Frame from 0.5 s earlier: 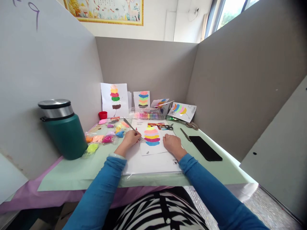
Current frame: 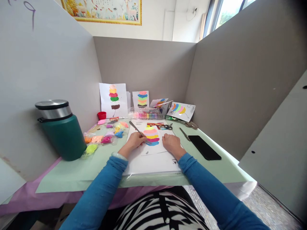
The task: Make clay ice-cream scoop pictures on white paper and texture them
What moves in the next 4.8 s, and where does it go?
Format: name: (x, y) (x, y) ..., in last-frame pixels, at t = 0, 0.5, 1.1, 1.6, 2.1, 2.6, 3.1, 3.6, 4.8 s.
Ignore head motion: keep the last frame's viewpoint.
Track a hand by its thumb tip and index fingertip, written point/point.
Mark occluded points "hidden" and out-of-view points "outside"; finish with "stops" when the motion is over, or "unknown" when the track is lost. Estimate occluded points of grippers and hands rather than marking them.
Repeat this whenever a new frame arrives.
left hand: (147, 139)/(146, 141) (147, 138)/(146, 141) (139, 137)/(140, 138) stops

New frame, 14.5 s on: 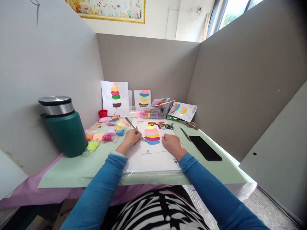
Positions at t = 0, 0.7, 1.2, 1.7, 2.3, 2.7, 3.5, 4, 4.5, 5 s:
left hand: (139, 135)/(140, 136) (138, 135)/(140, 135) (140, 133)/(140, 136) (136, 126)/(137, 129) (135, 124)/(135, 127) (137, 124)/(138, 128) (144, 134)/(144, 136) (141, 136)/(142, 138) (138, 134)/(139, 135) (138, 134)/(140, 135)
right hand: (163, 137)/(165, 139) (164, 137)/(165, 139) (164, 135)/(165, 139) (125, 158)/(117, 147) (122, 165)/(115, 157) (126, 162)/(118, 153) (170, 141)/(167, 141) stops

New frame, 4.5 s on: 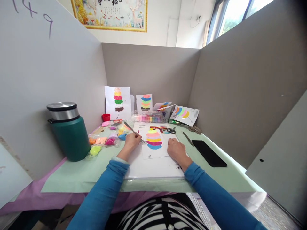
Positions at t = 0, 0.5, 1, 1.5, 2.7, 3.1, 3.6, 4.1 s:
gray clay sculpting tool: (134, 132) (137, 133) (136, 132) (135, 133) (138, 132) (138, 133) (141, 134) (138, 133)
left hand: (139, 138)/(140, 139) (140, 138)/(141, 139) (141, 138)/(141, 139) (141, 138)/(142, 141) (146, 139)/(147, 140) (144, 140)/(144, 143) (149, 141)/(148, 145) (145, 140)/(144, 142)

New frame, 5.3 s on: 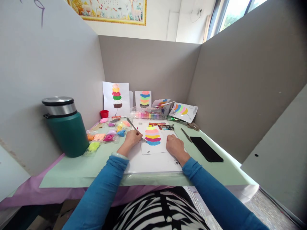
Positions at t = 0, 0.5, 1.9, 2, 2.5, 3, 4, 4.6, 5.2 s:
left hand: (141, 136)/(141, 138) (149, 137)/(148, 141) (148, 137)/(147, 142) (148, 137)/(147, 142) (145, 137)/(144, 140) (145, 135)/(145, 138) (140, 135)/(141, 137) (140, 135)/(141, 137) (144, 137)/(144, 139)

